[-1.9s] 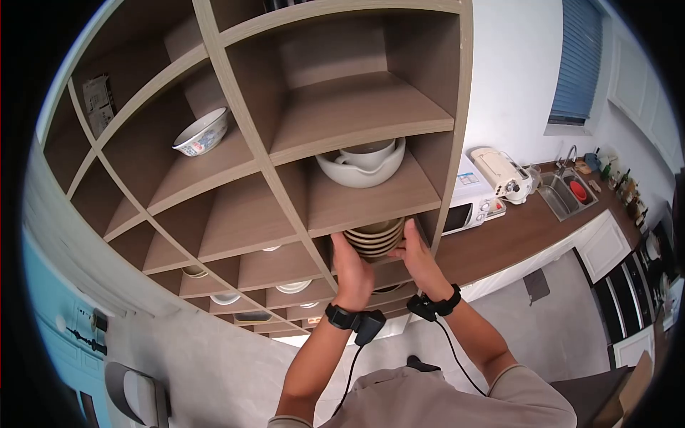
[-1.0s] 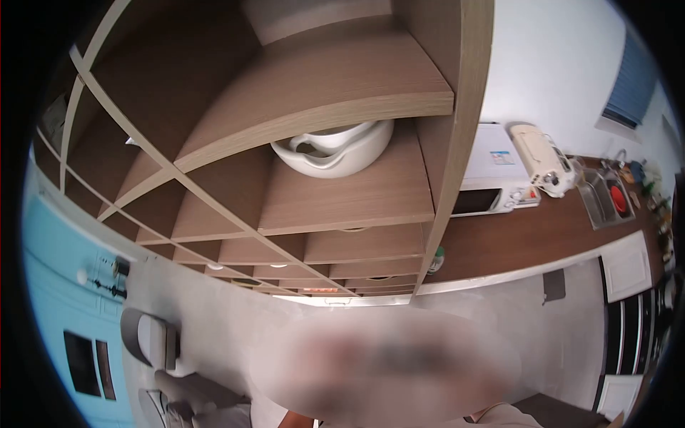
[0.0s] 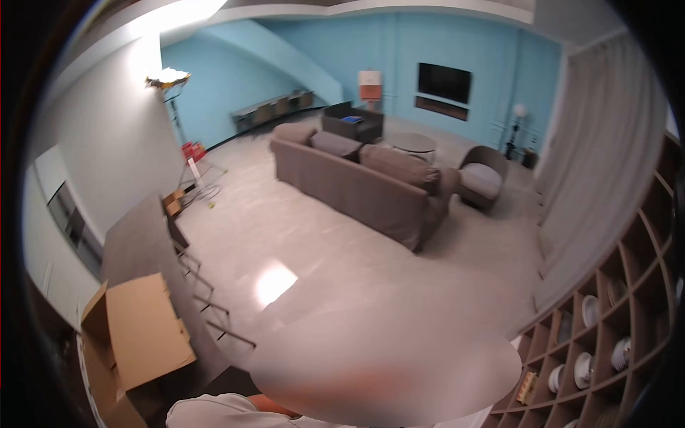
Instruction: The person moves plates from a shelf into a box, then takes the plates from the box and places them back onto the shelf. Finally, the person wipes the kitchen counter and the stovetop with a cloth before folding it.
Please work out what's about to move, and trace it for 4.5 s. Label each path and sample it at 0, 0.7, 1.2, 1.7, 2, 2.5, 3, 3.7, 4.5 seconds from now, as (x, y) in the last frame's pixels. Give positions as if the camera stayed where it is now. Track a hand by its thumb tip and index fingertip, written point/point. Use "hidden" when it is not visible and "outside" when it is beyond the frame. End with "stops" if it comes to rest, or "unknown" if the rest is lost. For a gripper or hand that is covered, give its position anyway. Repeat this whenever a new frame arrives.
white plate with red rim: hidden (125, 405) (125, 405) (125, 405) (125, 405) (132, 405) (110, 388) (184, 406) (349, 373)
left hand: (390, 385)/(394, 376) (160, 372)/(157, 363) (126, 357)/(126, 354) (117, 413)/(103, 395) (123, 416)/(115, 407) (123, 416)/(116, 409) (99, 406)/(92, 398) (159, 397)/(165, 391) (331, 352)/(335, 354)
right hand: (417, 424)/outside (319, 382)/(323, 385) (283, 358)/(288, 362) (136, 304)/(137, 303) (96, 382)/(101, 380) (125, 390)/(130, 388) (109, 379)/(114, 382) (202, 424)/outside (359, 398)/(355, 408)

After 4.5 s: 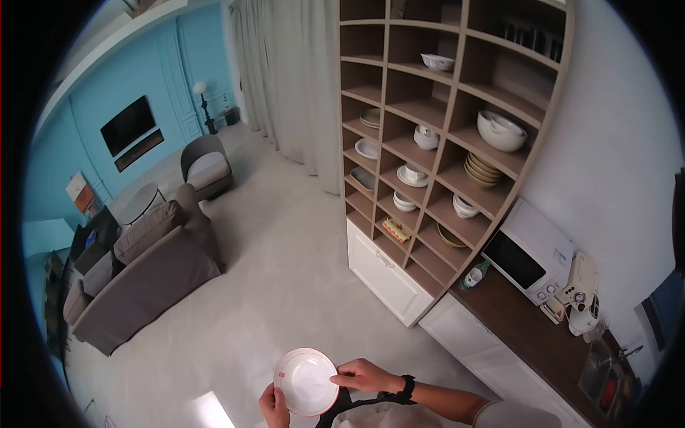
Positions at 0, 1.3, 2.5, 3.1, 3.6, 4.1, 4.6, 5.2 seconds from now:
white plate with red rim: (306, 381) (401, 127) (427, 102) stops
left hand: (280, 390)/(284, 388) (345, 173)/(355, 174) (337, 190)/(344, 194) (326, 320)/(331, 333) outside outside outside outside
right hand: (334, 379)/(346, 385) (395, 142)/(408, 135) (316, 329)/(324, 337) (281, 361)/(274, 358) (283, 391)/(278, 385) outside unknown

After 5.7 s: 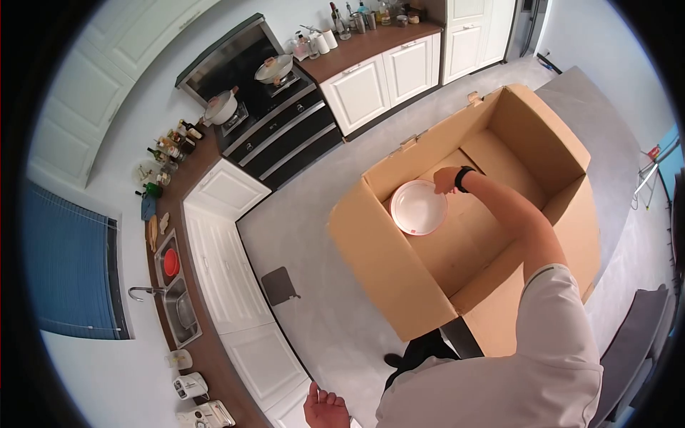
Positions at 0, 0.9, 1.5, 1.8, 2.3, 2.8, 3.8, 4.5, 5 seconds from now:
white plate with red rim: (418, 208) outside outside outside outside hidden hidden hidden hidden
left hand: (310, 399)/(313, 384) outside outside outside outside unknown
right hand: (437, 192)/(446, 192) (344, 401)/(365, 399) outside outside outside unknown

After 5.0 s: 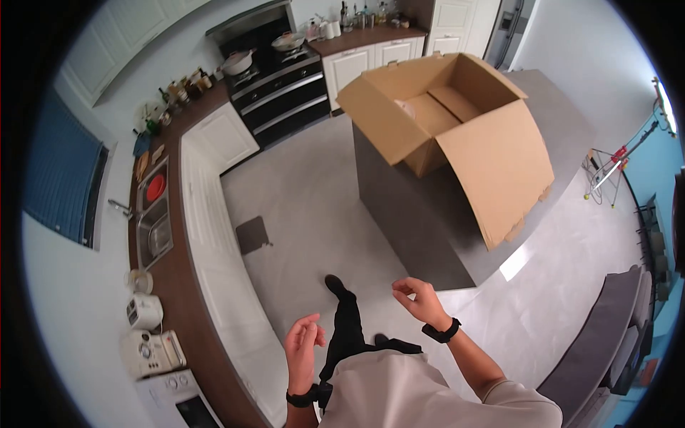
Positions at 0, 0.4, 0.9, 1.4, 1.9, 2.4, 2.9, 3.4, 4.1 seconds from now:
white plate with red rim: (405, 109) (405, 109) (405, 109) (396, 120) (417, 72) (263, 337) outside hidden hidden
left hand: (311, 325)/(317, 318) (248, 213)/(255, 210) (260, 189)/(259, 185) (306, 194)/(286, 199) (313, 236)/(293, 231) (320, 412)/(313, 395) outside outside unknown
right hand: (396, 293)/(396, 287) (380, 149)/(382, 146) (424, 112)/(427, 107) (405, 114)/(411, 113) (424, 66)/(425, 66) (266, 308)/(277, 302) outside unknown

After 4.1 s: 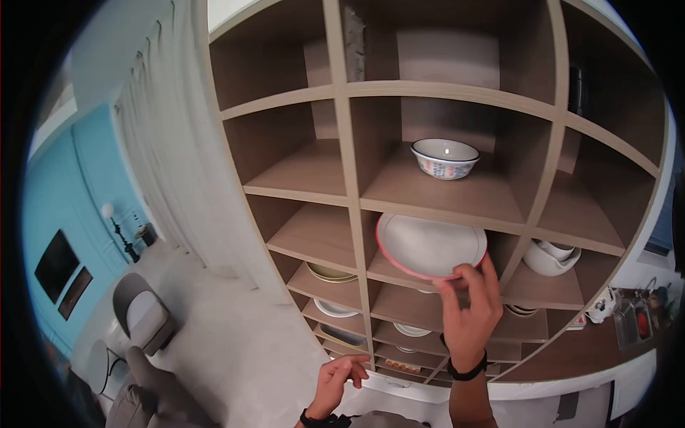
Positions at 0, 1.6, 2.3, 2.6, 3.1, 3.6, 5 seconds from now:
white plate with red rim: (430, 245) (454, 244) hidden hidden hidden hidden hidden
left hand: (348, 361)/(368, 359) outside outside unknown
right hand: (444, 283)/(459, 272) outside outside outside unknown

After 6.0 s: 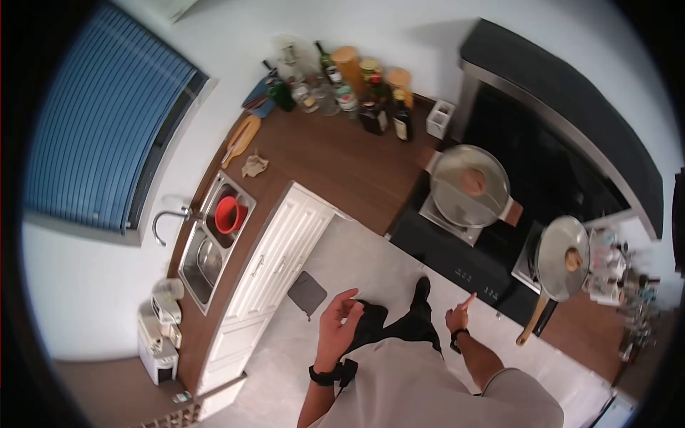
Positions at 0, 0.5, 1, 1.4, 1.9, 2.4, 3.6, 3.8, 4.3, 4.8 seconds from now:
beige cloth: (255, 166) (255, 166) (255, 166) (247, 167) (248, 155) (259, 165) (203, 331) (199, 341) (197, 343) (246, 373)
left hand: (358, 308)/(356, 294) (259, 320)/(257, 310) (224, 360)/(243, 350) (204, 294)/(219, 292) (204, 262)/(207, 264) (204, 287)/(196, 293) (216, 383)/(218, 385) (202, 385)/(205, 387) (191, 386)/(195, 389) (229, 420)/(235, 423)
right hand: (451, 311)/(476, 294) (422, 282)/(425, 281) (275, 208)/(296, 213) (256, 171)/(246, 163) (252, 164)/(247, 153) (259, 175)/(262, 171) (208, 338)/(209, 333) (203, 346)/(198, 340) (200, 346)/(200, 343) (246, 375)/(248, 376)

